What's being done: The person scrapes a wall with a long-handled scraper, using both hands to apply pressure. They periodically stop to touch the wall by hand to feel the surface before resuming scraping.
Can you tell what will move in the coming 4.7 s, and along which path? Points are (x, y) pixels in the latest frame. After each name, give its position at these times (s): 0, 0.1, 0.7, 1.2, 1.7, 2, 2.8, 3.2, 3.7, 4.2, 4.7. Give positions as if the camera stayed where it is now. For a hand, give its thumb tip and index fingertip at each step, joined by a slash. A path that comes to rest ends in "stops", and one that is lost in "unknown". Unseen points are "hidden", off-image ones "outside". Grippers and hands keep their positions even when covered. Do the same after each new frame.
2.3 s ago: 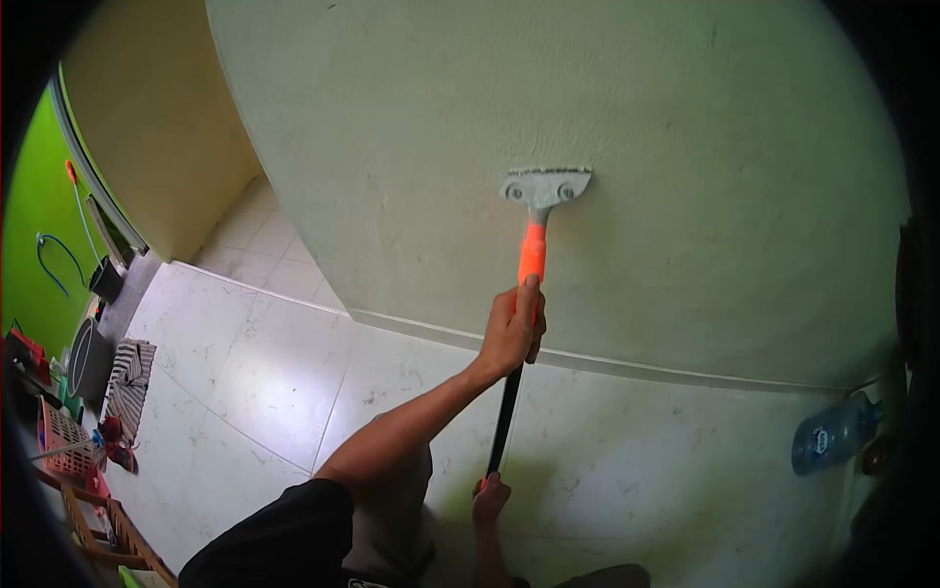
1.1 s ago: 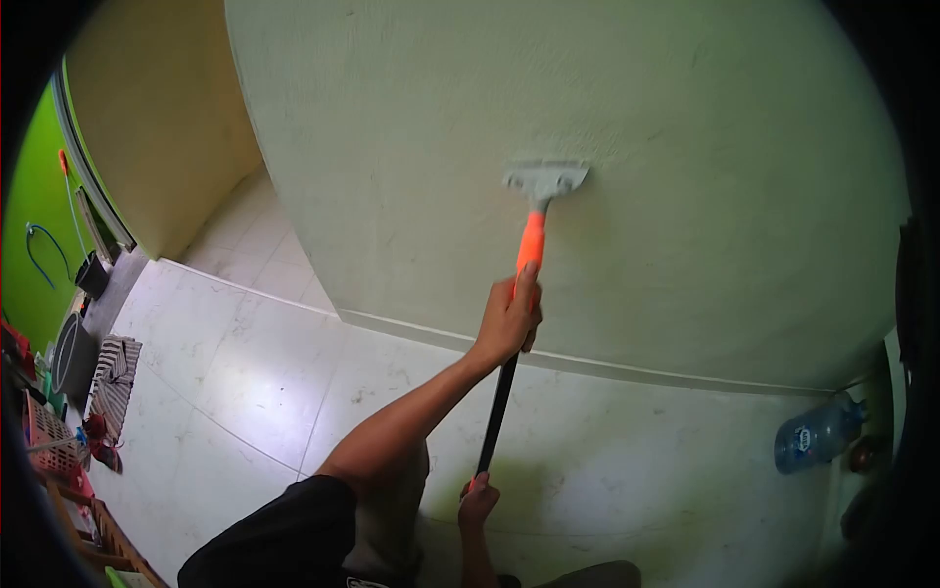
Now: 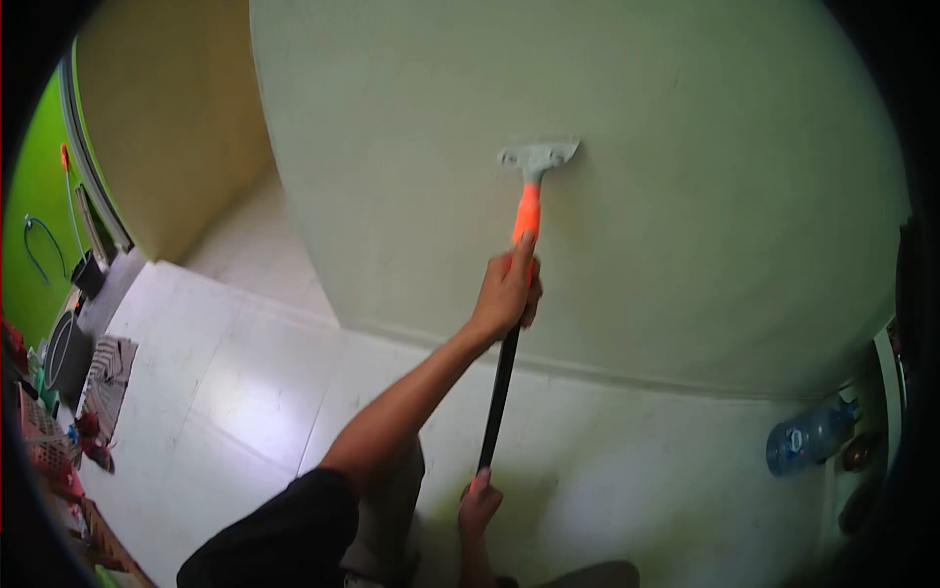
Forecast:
orange and black long-handled scraper: (514, 315) (509, 329) (508, 364) (497, 367) (497, 336) (493, 333) (496, 357) (497, 363) (496, 361) (509, 337) (534, 310)
left hand: (527, 233)/(525, 282) (524, 252)/(520, 299) (522, 285)/(522, 327) (504, 289)/(508, 330) (496, 263)/(500, 311) (490, 255)/(497, 304) (497, 273)/(503, 319) (504, 283)/(505, 325) (512, 285)/(510, 322) (531, 255)/(527, 303) (532, 213)/(540, 268)
right hand: (482, 474)/(465, 501) (484, 472)/(467, 498) (485, 483)/(469, 506) (480, 480)/(468, 501) (480, 475)/(474, 497) (476, 475)/(472, 495) (484, 478)/(474, 501) (480, 479)/(465, 501) (470, 475)/(453, 498) (468, 476)/(452, 501) (525, 469)/(507, 493)

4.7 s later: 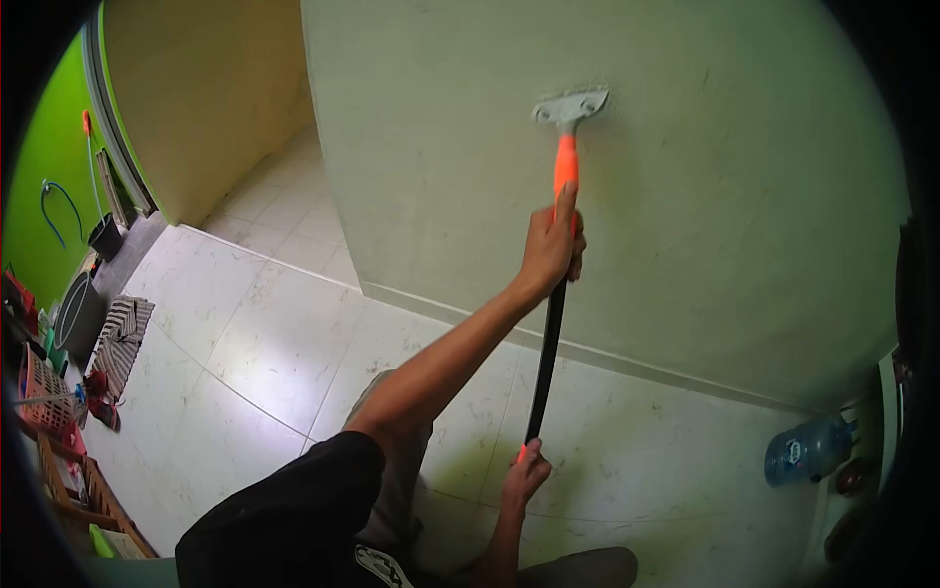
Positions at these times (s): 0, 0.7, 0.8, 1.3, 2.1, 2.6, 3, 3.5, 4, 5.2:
orange and black long-handled scraper: (560, 282) (498, 343) (499, 342) (485, 341) (462, 311) (497, 336) (477, 318) (466, 319) (437, 318) (513, 332)
left hand: (565, 188)/(569, 241) (483, 263)/(498, 303) (484, 262)/(497, 303) (476, 262)/(488, 303) (440, 230)/(462, 269) (457, 261)/(484, 294) (434, 244)/(461, 277) (419, 243)/(448, 271) (393, 232)/(424, 259) (468, 258)/(495, 271)
right hand: (536, 441)/(516, 465) (509, 461)/(505, 478) (509, 458)/(505, 475) (487, 460)/(484, 476) (487, 455)/(489, 479) (540, 457)/(547, 485) (529, 444)/(541, 471) (523, 441)/(537, 469) (493, 445)/(505, 472) (587, 449)/(570, 477)

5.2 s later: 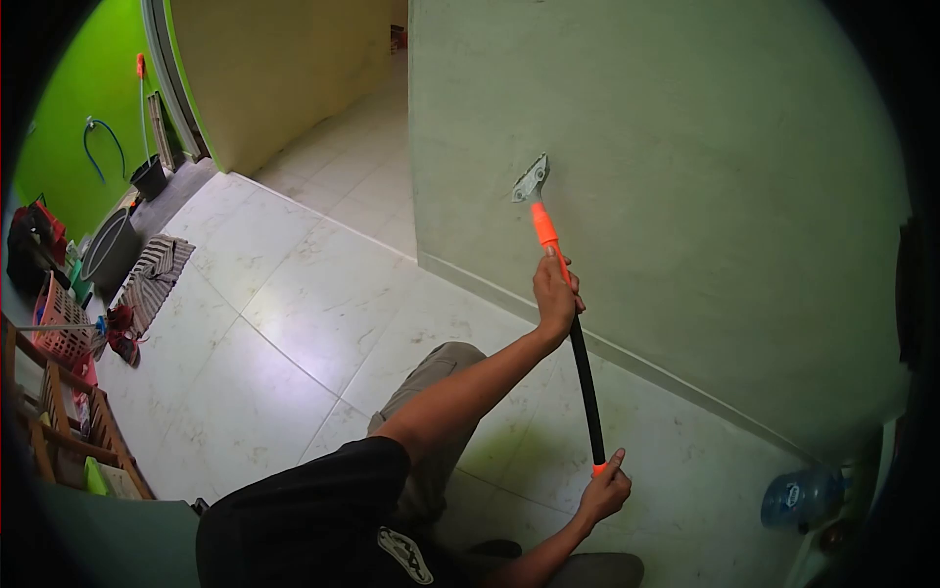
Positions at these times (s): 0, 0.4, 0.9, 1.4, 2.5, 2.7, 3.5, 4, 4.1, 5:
orange and black long-handled scraper: (576, 326) (572, 325) (566, 323) (563, 325) (709, 411) (736, 387) (750, 310) (732, 324) (729, 325) (723, 324)
left hand: (547, 247)/(568, 264) (544, 245)/(564, 262) (541, 244)/(559, 255) (544, 244)/(561, 258) (666, 380)/(675, 378) (658, 400)/(669, 407) (617, 384)/(609, 412) (606, 422)/(589, 447) (607, 424)/(591, 450) (606, 431)/(588, 456)
right hand: (623, 451)/(599, 478) (622, 445)/(601, 467) (606, 438)/(586, 463) (602, 443)/(580, 463) (714, 409)/(719, 394) (787, 364)/(773, 356) (774, 293)/(779, 287) (752, 311)/(770, 299) (749, 311)/(766, 297) (751, 306)/(773, 292)

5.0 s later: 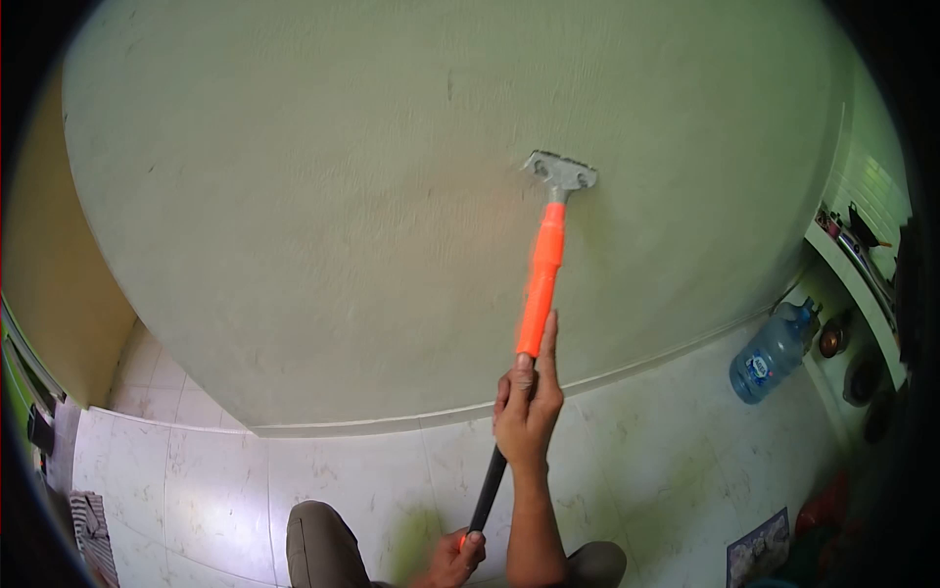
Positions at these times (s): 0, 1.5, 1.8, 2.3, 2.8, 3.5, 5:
orange and black long-handled scraper: (520, 376) (559, 343) (561, 339) (527, 379) (521, 393) (528, 370) (604, 341)
left hand: (473, 530)/(475, 554) (521, 535)/(525, 562) (513, 529)/(517, 561) (479, 537)/(485, 563) (478, 551)/(480, 578) (490, 536)/(497, 566) (535, 537)/(529, 572)
right hand: (528, 354)/(556, 312) (567, 311)/(595, 257) (564, 308)/(594, 261) (539, 355)/(556, 315) (522, 379)/(548, 342) (532, 335)/(562, 291) (613, 288)/(634, 253)

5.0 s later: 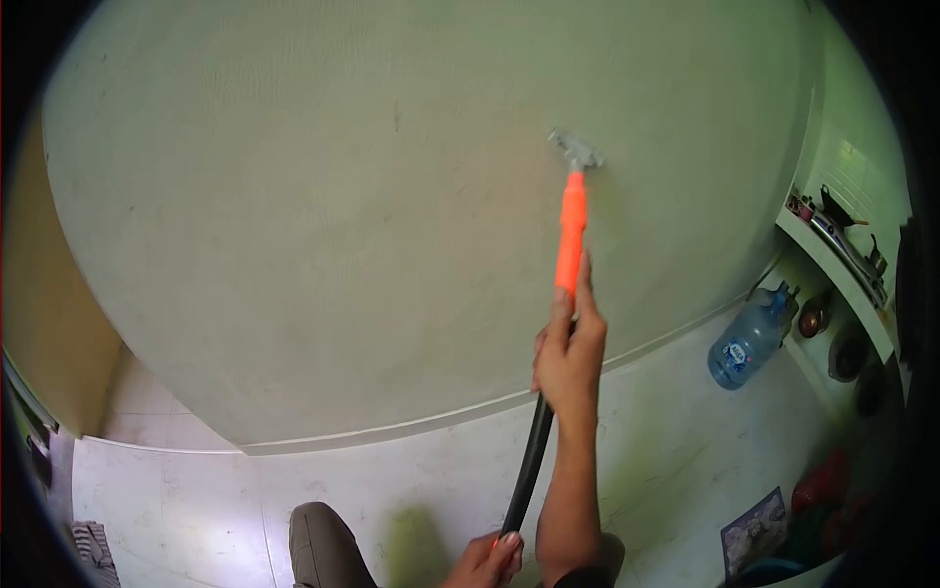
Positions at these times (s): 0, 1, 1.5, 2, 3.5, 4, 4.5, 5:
orange and black long-handled scraper: (558, 344) (557, 393) (489, 426) (484, 427) (569, 381) (472, 436) (502, 430) (526, 442)
left hand: (510, 531)/(511, 565) (489, 551)/(487, 575) (453, 540)/(451, 564) (446, 550)/(447, 574) (491, 514)/(481, 546) (399, 555)/(398, 567) (435, 546)/(425, 559) (481, 533)/(466, 545)
right hand: (563, 294)/(585, 259) (576, 352)/(599, 314) (500, 392)/(522, 363) (493, 396)/(516, 369) (588, 340)/(606, 322) (494, 408)/(500, 394) (522, 395)/(522, 387) (547, 402)/(545, 395)

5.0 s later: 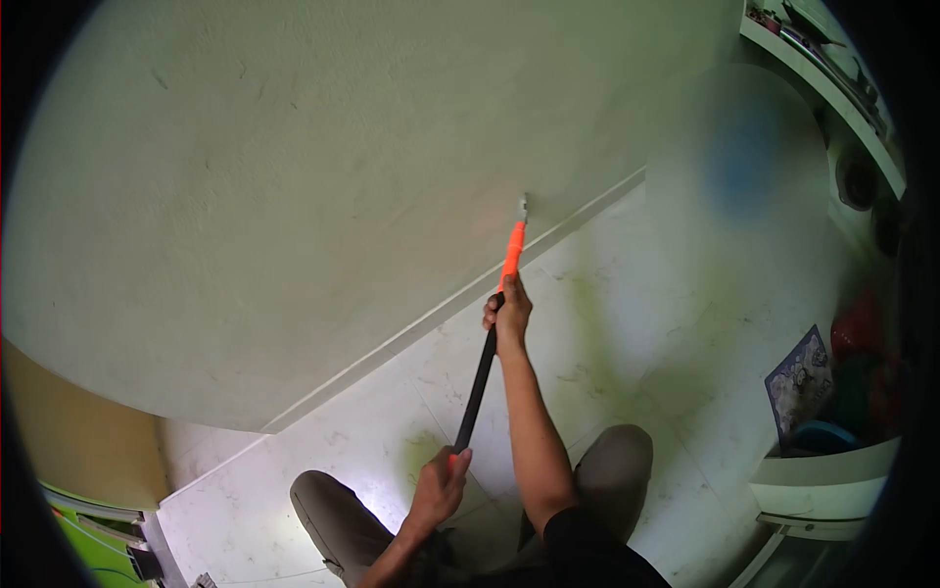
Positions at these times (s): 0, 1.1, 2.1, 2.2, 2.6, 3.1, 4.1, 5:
orange and black long-handled scraper: (493, 331) (366, 351) (330, 387) (302, 378) (167, 274) (132, 287) (194, 329) (203, 320)
left hand: (468, 453)/(461, 467) (442, 495)/(461, 483) (301, 366)/(318, 348) (264, 354)/(288, 333) (85, 246)/(124, 210) (56, 256)/(88, 218) (118, 314)/(145, 273) (128, 307)/(156, 276)
right hand: (509, 275)/(509, 266) (337, 365)/(340, 300) (359, 420)/(339, 348) (359, 429)/(344, 352) (399, 446)/(383, 403) (393, 445)/(368, 387) (437, 464)/(418, 439) (444, 429)/(415, 391)

